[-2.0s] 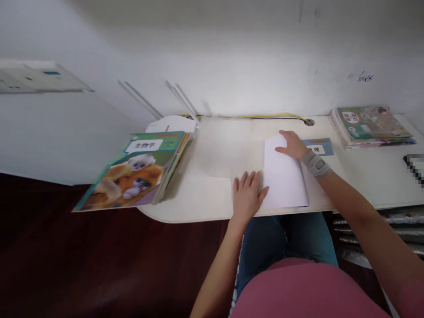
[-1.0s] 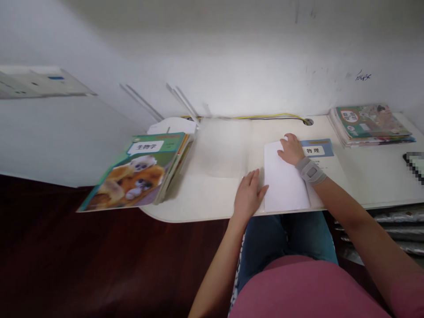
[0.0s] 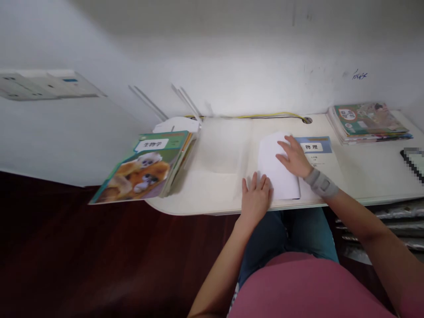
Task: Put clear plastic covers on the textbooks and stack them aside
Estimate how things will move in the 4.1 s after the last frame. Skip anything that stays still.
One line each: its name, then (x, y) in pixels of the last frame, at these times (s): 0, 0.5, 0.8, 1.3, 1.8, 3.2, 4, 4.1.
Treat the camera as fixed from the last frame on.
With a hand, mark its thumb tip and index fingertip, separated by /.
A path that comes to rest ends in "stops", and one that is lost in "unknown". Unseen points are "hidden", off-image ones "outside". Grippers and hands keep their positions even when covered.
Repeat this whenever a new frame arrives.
clear plastic book cover: (268, 168) (268, 168) (270, 168) (269, 166) (267, 168) (261, 171) (295, 167) (298, 167)
left hand: (270, 190)/(270, 181) (296, 197)/(287, 176) (304, 200)/(290, 177) (301, 199)/(286, 178) (307, 196)/(288, 175) (244, 186)/(236, 173) unknown
right hand: (278, 157)/(278, 145) (291, 198)/(284, 180) (304, 176)/(303, 165) (304, 176)/(303, 164) (304, 176)/(303, 165) (289, 199)/(291, 180) (301, 194)/(301, 172) (306, 191)/(307, 171)

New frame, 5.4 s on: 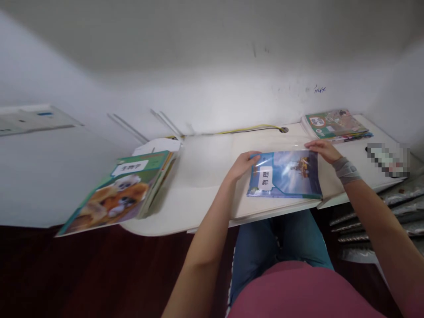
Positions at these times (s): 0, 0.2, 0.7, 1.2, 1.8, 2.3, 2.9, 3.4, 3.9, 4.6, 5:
blue physics textbook: (285, 174) (285, 174) (283, 176) (282, 177) (282, 176) (283, 178) (285, 174) (283, 177) (285, 176) (276, 171) (276, 172)
clear plastic book cover: (285, 170) (285, 171) (283, 173) (282, 175) (282, 174) (283, 175) (285, 173) (283, 175) (285, 174) (276, 170) (276, 172)
left hand: (260, 157)/(261, 156) (261, 157)/(261, 161) (260, 158)/(261, 164) (260, 159)/(259, 167) (262, 162)/(256, 171) (262, 163)/(257, 171) (265, 168)/(264, 170) (260, 163)/(259, 159) (259, 152)/(259, 153) (245, 150)/(242, 147) (280, 160)/(268, 154)
right hand: (310, 146)/(307, 147) (304, 130)/(299, 141) (260, 152)/(260, 155) (265, 151)/(264, 156) (270, 155)/(268, 161) (267, 156)/(268, 159) (263, 149)/(263, 153) (295, 179)/(289, 173) (312, 153)/(314, 157) (297, 144)/(296, 143) (297, 145)/(296, 143)

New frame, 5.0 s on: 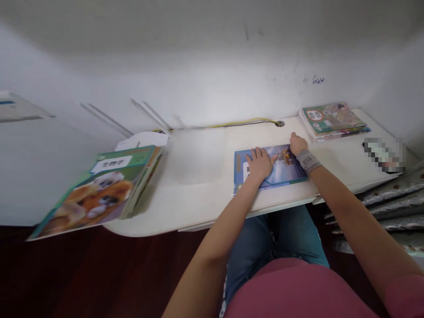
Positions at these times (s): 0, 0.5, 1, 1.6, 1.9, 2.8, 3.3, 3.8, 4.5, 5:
left hand: (276, 155)/(263, 149) (273, 162)/(265, 148) (253, 157)/(245, 150) (233, 149)/(229, 142) (233, 150)/(234, 142) (277, 158)/(272, 149) (271, 160)/(268, 148) (244, 156)/(241, 151) (232, 151)/(230, 144) (241, 149)/(231, 137)
right hand: (293, 140)/(292, 138) (257, 152)/(257, 150) (285, 152)/(284, 144) (297, 142)/(295, 136) (300, 143)/(295, 136) (298, 144)/(293, 138) (260, 159)/(258, 150) (282, 152)/(279, 148) stops

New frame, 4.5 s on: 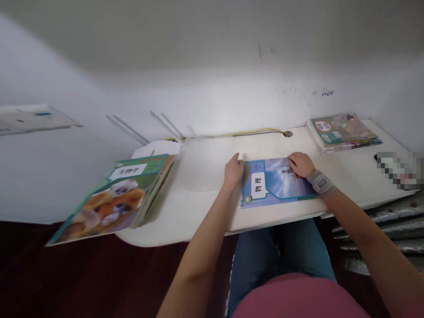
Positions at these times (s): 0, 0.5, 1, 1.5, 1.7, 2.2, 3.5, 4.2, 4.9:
left hand: (241, 161)/(240, 154) (251, 160)/(241, 147) (249, 158)/(249, 157) (250, 158)/(248, 160) (250, 156)/(249, 159) (249, 161)/(248, 162) (265, 159)/(259, 159) (245, 163)/(243, 164) (251, 192)/(250, 185)
right hand: (289, 161)/(288, 160) (288, 161)/(287, 159) (298, 156)/(295, 156) (297, 153)/(299, 155) (298, 150)/(300, 153) (299, 153)/(302, 156) (294, 165)/(294, 155) unknown

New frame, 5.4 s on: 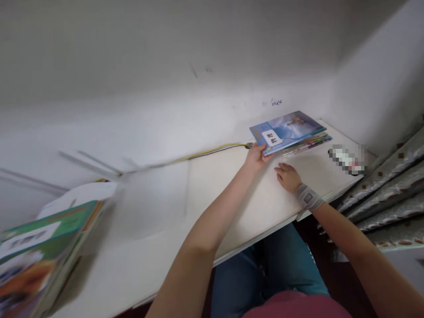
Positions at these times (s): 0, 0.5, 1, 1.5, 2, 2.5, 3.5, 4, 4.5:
blue physics textbook: (287, 131) (293, 130) stops
clear plastic book cover: (287, 131) (293, 130) stops
clear plastic book cover: (151, 201) (151, 201) (151, 201) (158, 200) (178, 203) (204, 207) (209, 215) stops
green biology textbook with monkeys: (33, 261) (33, 261) (33, 261) (33, 261) (33, 261) (33, 261) outside outside (67, 200)
left hand: (266, 145)/(265, 138) (282, 132)/(283, 132) (268, 137)/(267, 131) (177, 215)/(169, 207) unknown
right hand: (278, 174)/(274, 169) (276, 174)/(273, 170) (278, 174)/(274, 169) (280, 175)/(277, 169) (249, 205)/(249, 185) (274, 192)/(262, 185) (269, 206)/(266, 195) (270, 207)/(267, 196) (265, 210)/(262, 199)

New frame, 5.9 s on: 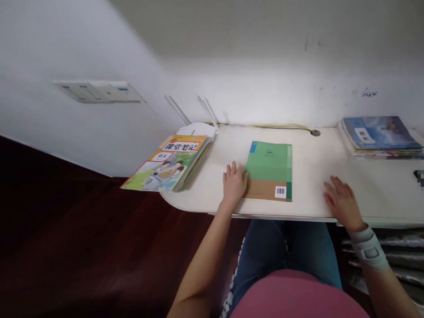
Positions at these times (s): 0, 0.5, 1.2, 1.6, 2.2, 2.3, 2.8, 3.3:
green biology textbook with monkeys: (268, 170) (267, 170) (274, 166) (281, 169) (287, 169) (287, 169) (289, 169) (291, 170)
left hand: (246, 174)/(243, 167) (248, 177)/(245, 172) (268, 174)/(268, 168) (291, 181)/(291, 161) (320, 189)/(316, 176) (320, 188)/(316, 176) (323, 189)/(317, 175) (325, 193)/(320, 178)
right hand: (323, 195)/(320, 184) (287, 208)/(288, 192) (282, 177)/(277, 167) (299, 165)/(290, 164) (324, 194)/(326, 182) (325, 194)/(327, 182) (324, 194)/(327, 181) (323, 195)/(329, 178)

